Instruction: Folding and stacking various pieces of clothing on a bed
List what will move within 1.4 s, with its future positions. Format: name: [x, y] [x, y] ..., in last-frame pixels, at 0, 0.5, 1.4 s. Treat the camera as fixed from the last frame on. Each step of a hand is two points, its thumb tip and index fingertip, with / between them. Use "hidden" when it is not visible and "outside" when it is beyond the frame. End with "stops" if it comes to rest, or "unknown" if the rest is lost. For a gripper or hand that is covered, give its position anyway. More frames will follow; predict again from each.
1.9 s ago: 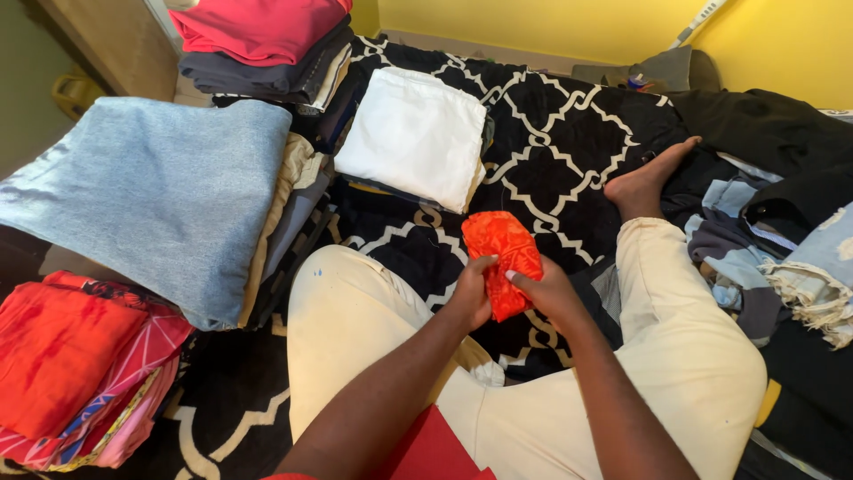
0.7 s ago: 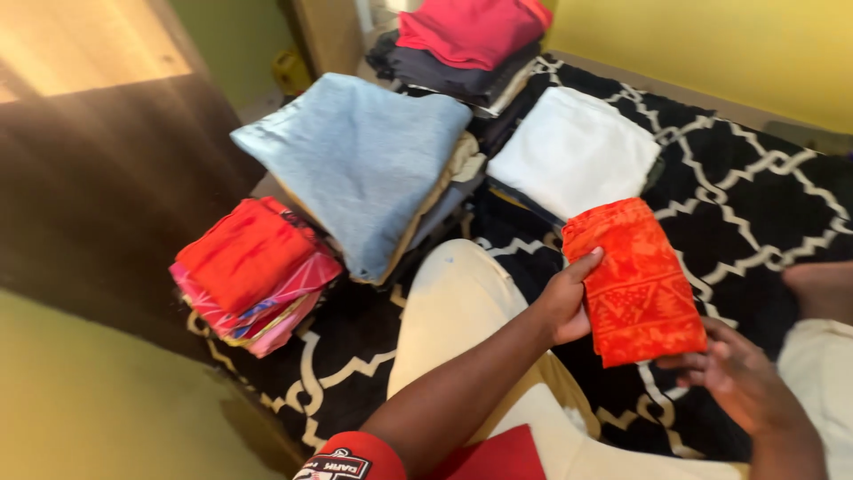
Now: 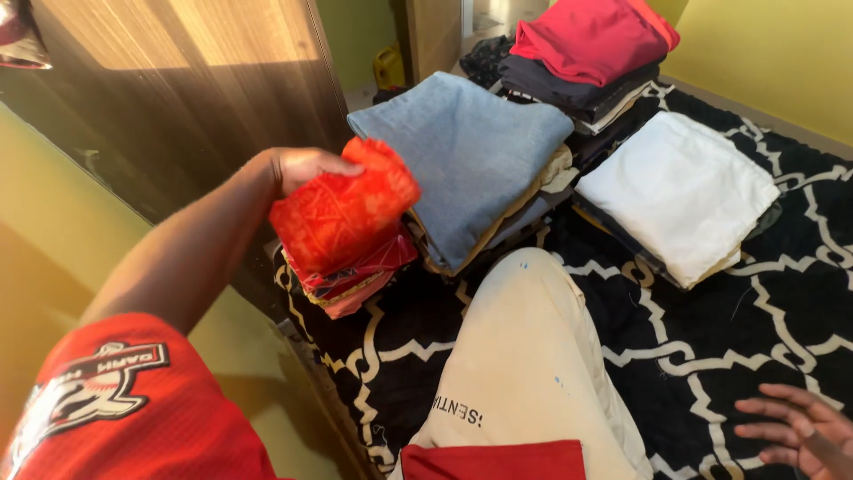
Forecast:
left hand: [358, 174]/[375, 197] [362, 177]/[361, 201] [349, 178]/[367, 180]
right hand: [798, 421]/[764, 389] [779, 422]/[747, 395] [774, 421]/[745, 398]

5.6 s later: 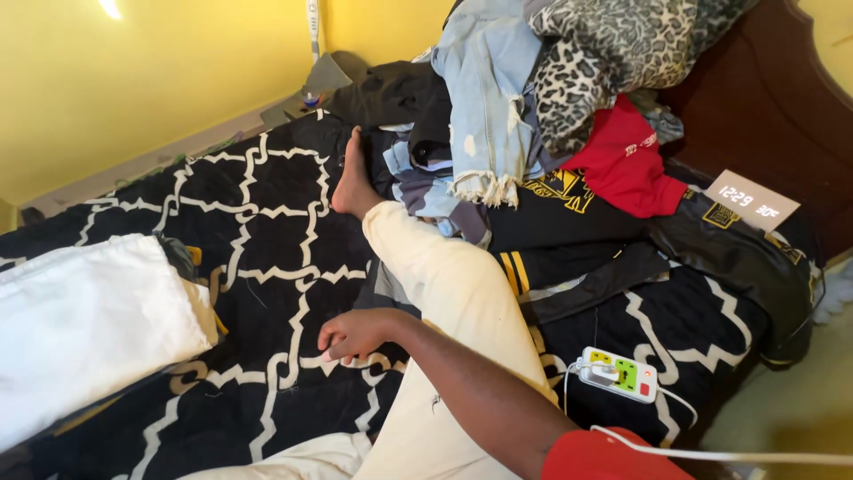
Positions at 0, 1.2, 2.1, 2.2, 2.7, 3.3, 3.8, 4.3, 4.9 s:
red polo shirt with white print: [624, 160] [624, 160] [629, 157] [628, 158] [633, 152] [625, 152] [628, 109] [641, 21] [597, 135]
left hand: [109, 443]/[109, 439] [248, 358]/[278, 384] [294, 364]/[300, 359] [296, 365]/[303, 361] [293, 367]/[302, 363] [297, 366]/[304, 362] [296, 368]/[306, 363] [296, 368]/[302, 362] [288, 362]/[298, 358]
right hand: [326, 360]/[323, 350] [349, 263]/[350, 251] [660, 185]/[670, 202] [661, 183]/[665, 188] [660, 171]/[662, 162] [649, 162]/[645, 166] [664, 99]/[667, 94] outside [451, 49]/[411, 43]

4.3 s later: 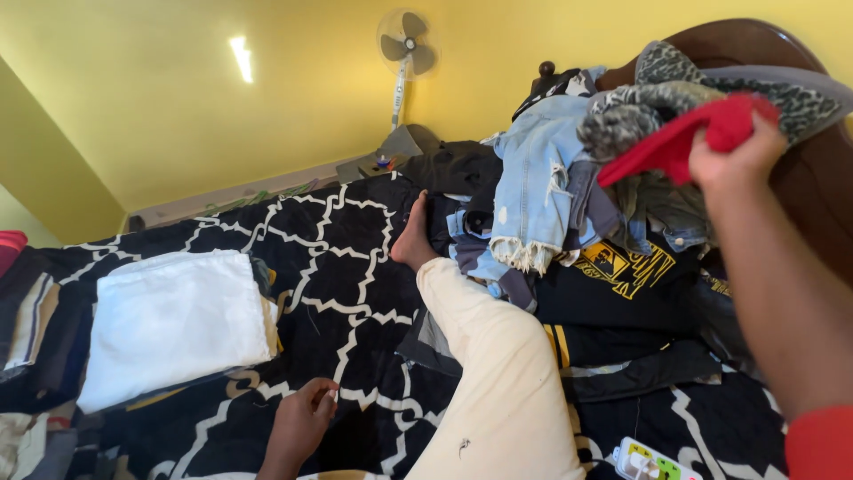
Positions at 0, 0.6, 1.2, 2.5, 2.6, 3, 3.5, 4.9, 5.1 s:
red polo shirt with white print: [680, 141] [634, 229] [425, 155] [305, 442] [318, 438] [316, 435] [328, 409] [285, 395] [283, 404]
left hand: [332, 393]/[338, 389] [328, 385]/[336, 383] [302, 375]/[302, 357] [313, 381]/[311, 355] [308, 383]/[309, 360] [305, 380]/[307, 354] [276, 394]/[277, 368] [184, 320]/[229, 321] [262, 339]/[243, 338]
right hand: [746, 113]/[749, 101] [513, 144]/[481, 135] [465, 129]/[470, 134] [336, 368]/[331, 337] [371, 345]/[371, 323] [341, 385]/[331, 379] [408, 276]/[389, 270] [402, 235]/[383, 245] [401, 283]/[394, 277]

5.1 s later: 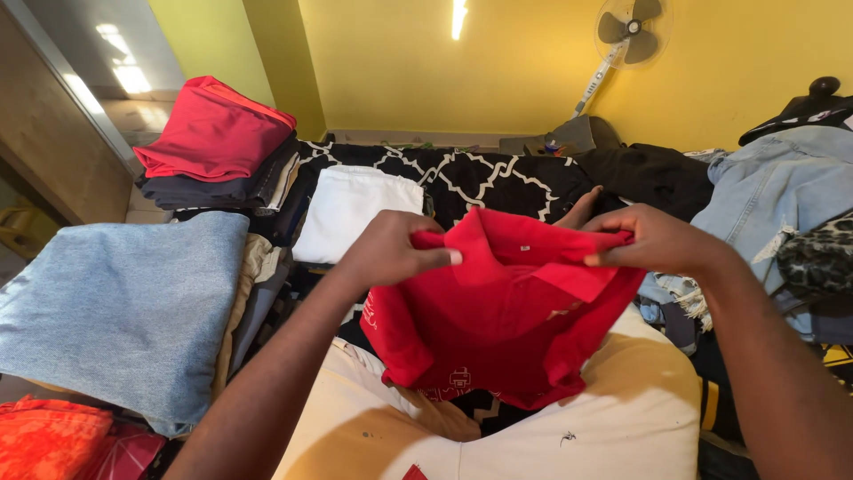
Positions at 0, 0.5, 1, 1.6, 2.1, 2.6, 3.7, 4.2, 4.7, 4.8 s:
red polo shirt with white print: [490, 309] [496, 301] [504, 345] [491, 341] [495, 292] [499, 219] [578, 138] [513, 213] [552, 74] [548, 153]
left hand: [460, 257]/[440, 251] [457, 254]/[456, 250] [498, 282]/[498, 266] [492, 314]/[457, 247] [481, 216]/[483, 203] [494, 108]/[516, 80] unknown
right hand: [585, 261]/[576, 253] [581, 209]/[594, 240] [502, 272]/[508, 275] [514, 304]/[511, 289] [537, 273]/[545, 247] [513, 260]/[527, 206] [812, 77]/[795, 54] [695, 106]/[689, 107] [743, 86]/[737, 97] [701, 175]/[698, 189]

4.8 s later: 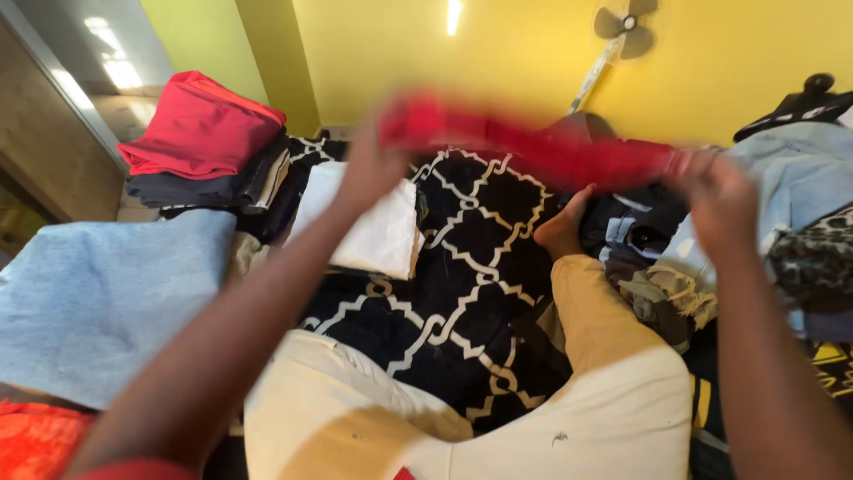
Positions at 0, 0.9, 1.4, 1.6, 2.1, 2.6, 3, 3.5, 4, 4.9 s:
red polo shirt with white print: [533, 144] [482, 284] [480, 285] [480, 283] [481, 291] [481, 286] [483, 289] [487, 282] stops
left hand: [419, 134]/[427, 109] [472, 335]/[471, 333] [477, 343]/[479, 348] [474, 346]/[476, 348] [430, 358]/[409, 349] [419, 358]/[411, 350] [435, 300]/[443, 295] [433, 315]/[428, 312] [446, 303]/[434, 299] [432, 315]/[424, 312]
right hand: [685, 166]/[682, 181] [518, 291]/[492, 277] [482, 374]/[483, 349] [486, 392]/[482, 349] [487, 408]/[474, 355] [498, 386]/[486, 362] [514, 349]/[501, 334] [526, 318]/[539, 308] [502, 308]/[521, 313] [502, 316]/[517, 313]

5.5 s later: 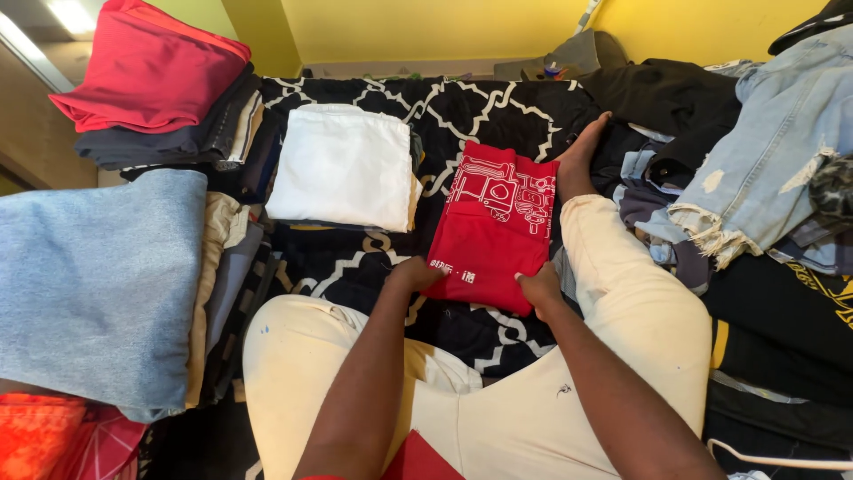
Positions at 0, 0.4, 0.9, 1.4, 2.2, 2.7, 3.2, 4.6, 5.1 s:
red polo shirt with white print: [493, 232] [493, 229] [494, 225] [488, 302] [488, 288] [490, 287] [489, 289] [496, 285] [499, 284]
left hand: [443, 273]/[427, 274] [434, 269]/[426, 273] [431, 263]/[420, 260] [462, 310]/[465, 312] [448, 281]/[440, 283] [432, 292]/[430, 290] [430, 287]/[432, 283] [449, 267]/[438, 259] [462, 282]/[436, 271]
right hand: [510, 272]/[533, 263] [513, 269]/[538, 243] [485, 300]/[473, 272] [495, 326]/[473, 302] [509, 299]/[507, 276] [542, 264]/[558, 257] [527, 259]/[536, 257] [544, 252]/[565, 241] [532, 255]/[561, 237]

